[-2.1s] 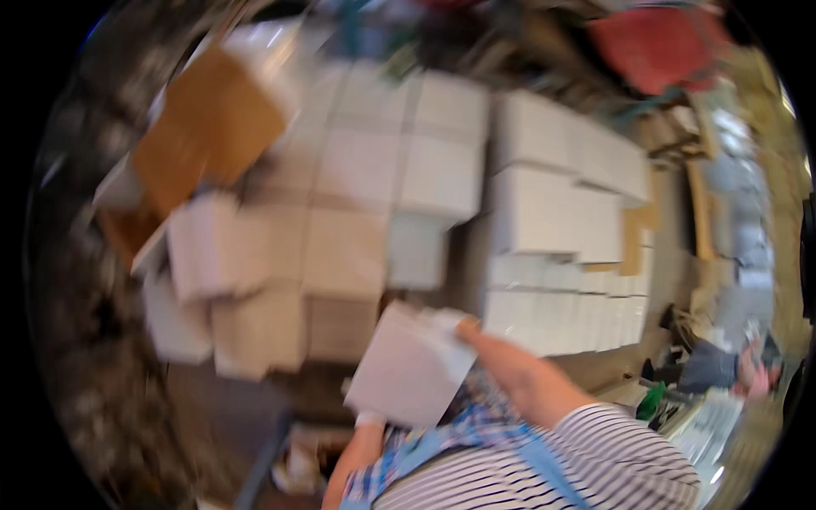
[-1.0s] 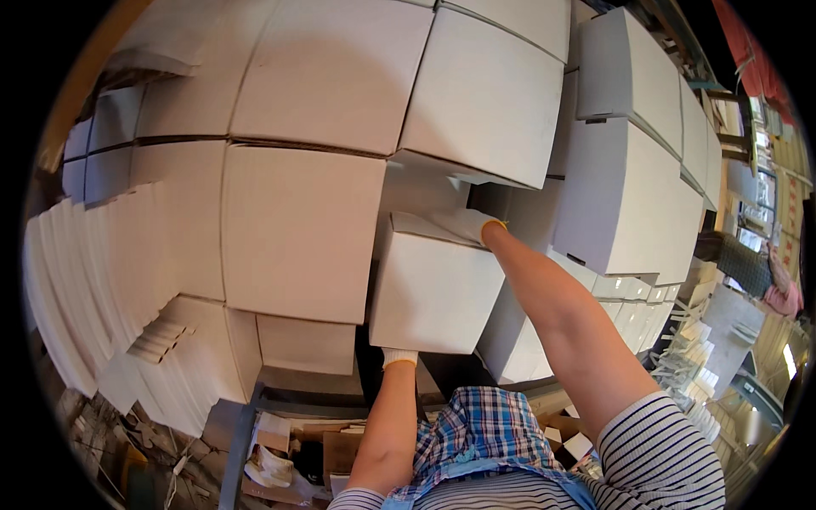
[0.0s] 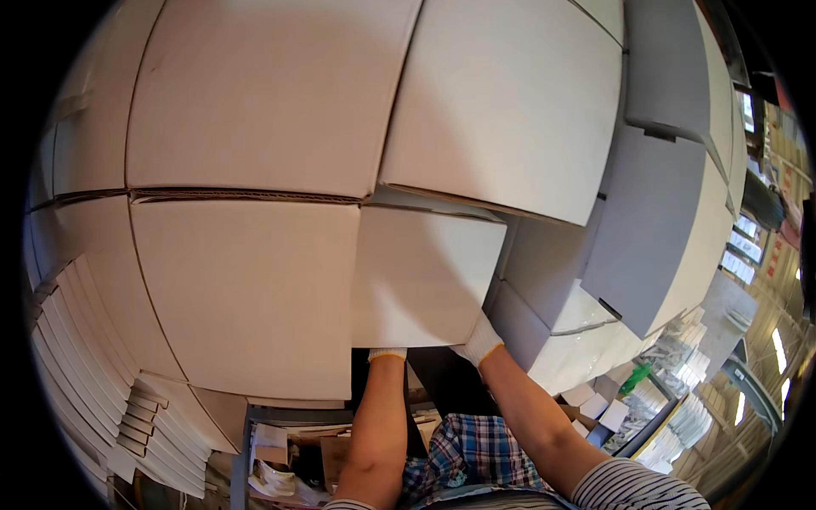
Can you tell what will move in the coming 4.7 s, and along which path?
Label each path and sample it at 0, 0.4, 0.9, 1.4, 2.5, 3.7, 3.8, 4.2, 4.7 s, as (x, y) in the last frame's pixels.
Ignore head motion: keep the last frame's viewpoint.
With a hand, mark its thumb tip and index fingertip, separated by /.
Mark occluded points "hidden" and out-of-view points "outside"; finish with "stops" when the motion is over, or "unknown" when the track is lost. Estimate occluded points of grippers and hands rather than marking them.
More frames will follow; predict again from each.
closed white cardboard box: (421, 277) (427, 262) (422, 248) (642, 401) stops
left hand: (382, 278)/(385, 272) (404, 274)/(392, 267) (390, 270)/(388, 266) (390, 371)/(399, 366) (409, 380)/(385, 372) (550, 509)/(542, 498) outside/(546, 504) outside/(549, 507) outside
right hand: (453, 297)/(440, 293) (458, 281)/(445, 274) (462, 282)/(440, 287) (480, 379)/(466, 369) (559, 496)/(551, 481) outside outside outside outside

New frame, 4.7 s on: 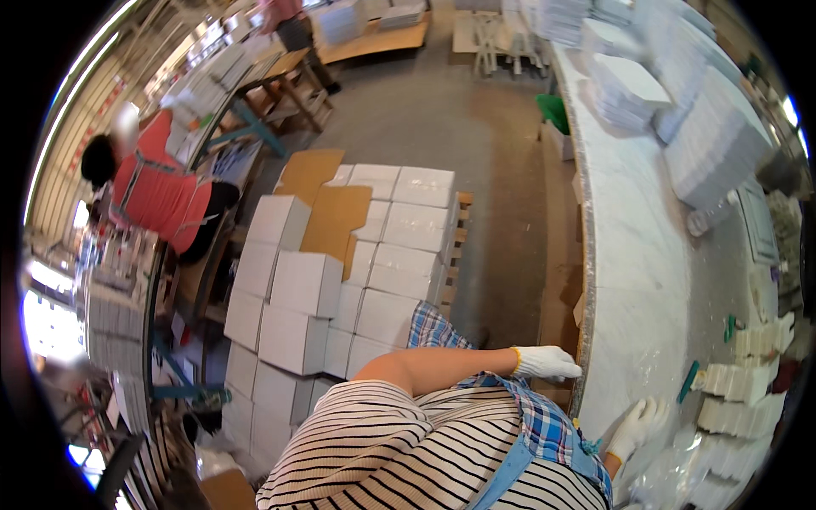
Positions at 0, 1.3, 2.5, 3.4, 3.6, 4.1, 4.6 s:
left hand: (580, 370)/(571, 375) (339, 312)/(341, 314) (284, 278)/(283, 297) stops
right hand: (645, 405)/(651, 401) (467, 268)/(464, 252) (329, 249)/(331, 255) (355, 251)/(354, 250) (353, 241)/(352, 240) (344, 241)/(348, 245) (347, 246)/(351, 249)

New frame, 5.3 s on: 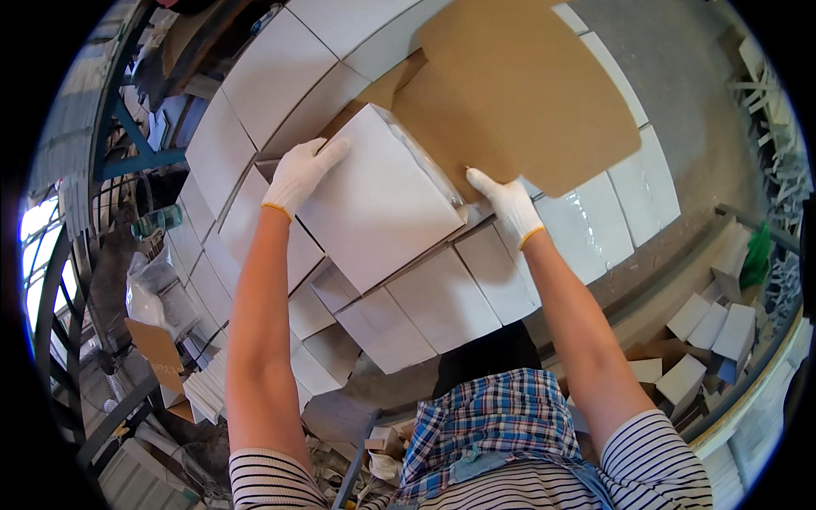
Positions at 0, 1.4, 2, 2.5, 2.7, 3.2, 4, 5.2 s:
white box with open brown lid: (385, 195) (523, 384) stops
clear plastic bag: hidden hidden outside outside outside outside outside (687, 494)
left hand: (346, 147)/(330, 160) (494, 396)/(499, 373) (544, 411)/(538, 392) (576, 505)/(585, 492) outside outside outside unknown
right hand: (471, 173)/(470, 169) (599, 406)/(591, 396) outside/(599, 502) outside outside outside outside (613, 493)/(612, 479)

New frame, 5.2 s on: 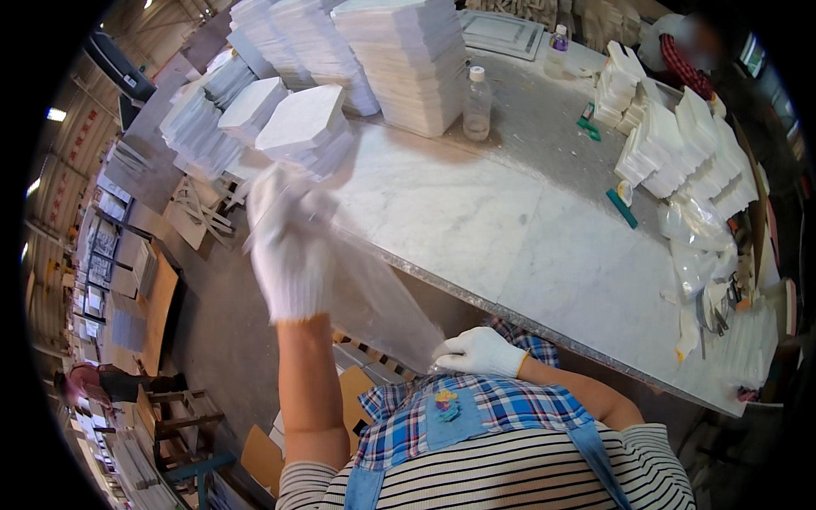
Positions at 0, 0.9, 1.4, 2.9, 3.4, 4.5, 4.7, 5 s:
clear plastic bag: (372, 296) (394, 212) (408, 212) (450, 232) (462, 220) (473, 192) stops
flat teal scraper: (622, 208) (622, 208) (622, 208) (622, 208) (622, 208) (622, 208) (622, 208) (585, 179)
left hand: (276, 188)/(268, 183) (478, 167)/(475, 169) (483, 170)/(486, 172) (481, 218)/(491, 208) (502, 224)/(501, 184) (497, 222)/(501, 196) (496, 222)/(499, 192) (498, 231)/(500, 199)
right hand: (442, 363)/(442, 359) (475, 294)/(468, 285) (378, 266)/(371, 257) (469, 332)/(467, 321) (467, 337)/(468, 337) (617, 223)/(625, 206) (622, 221)/(629, 208) (585, 193)/(591, 179)

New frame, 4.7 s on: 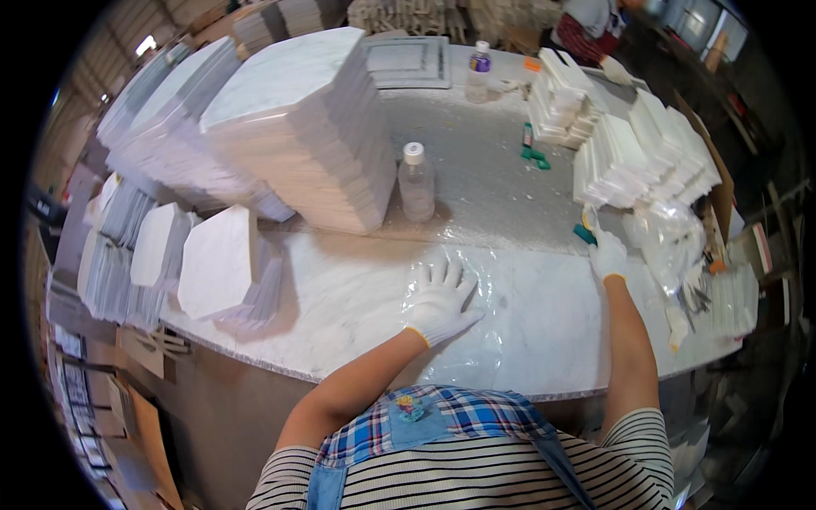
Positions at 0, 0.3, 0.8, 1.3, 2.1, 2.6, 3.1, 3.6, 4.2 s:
flat teal scraper: (587, 236) (555, 229) (496, 235) stops
octagonal white marble tile: (216, 261) (216, 261) (216, 261) (216, 261) (216, 261) (216, 261) (221, 271) (221, 275) (223, 287)
left hand: (479, 312)/(471, 276) (484, 323)/(475, 285) (455, 379)/(462, 351) (427, 358)/(431, 346) (327, 347)/(318, 331) (209, 314)/(219, 318) (209, 311)/(220, 313) (208, 314)/(227, 319) (214, 328)/(214, 315)
right hand: (593, 247)/(596, 230) (557, 242)/(560, 225) (469, 331)/(463, 313) (431, 334)/(417, 311) (441, 321)/(415, 303) (239, 254)/(219, 224) (242, 232)/(238, 208) (242, 213)/(242, 203) (256, 247)/(262, 245)

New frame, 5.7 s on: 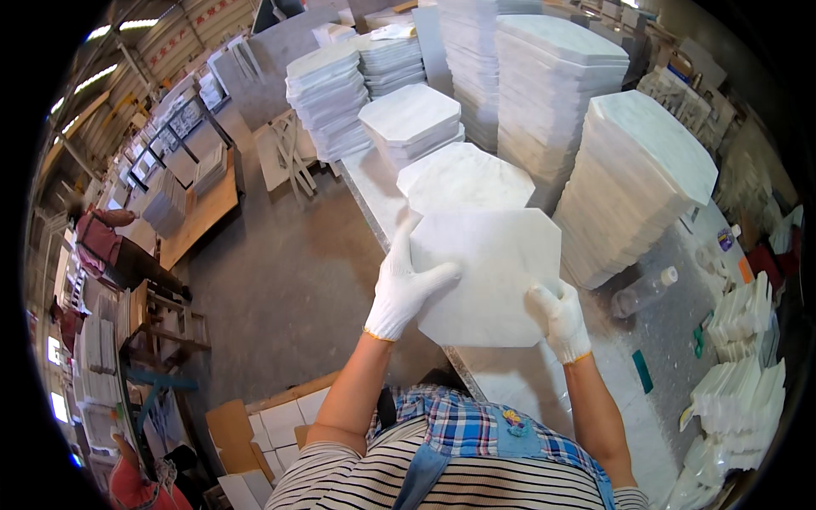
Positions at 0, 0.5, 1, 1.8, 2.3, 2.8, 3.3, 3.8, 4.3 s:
octagonal white marble tile: (485, 277) (489, 306) (507, 301) (594, 384) (606, 403) (624, 407) (693, 410) (722, 384) (717, 390)
left hand: (456, 264)/(431, 226) (450, 257)/(439, 242) (309, 274)/(211, 229) outside outside (581, 500)/(650, 491) unknown
right hand: (529, 288)/(522, 279) (528, 317)/(522, 308) (554, 321)/(551, 314) (595, 434)/(604, 411) (609, 450)/(613, 432) (617, 446)/(626, 431) (696, 425)/(699, 423) (727, 379)/(725, 383) (719, 398)/(727, 403)

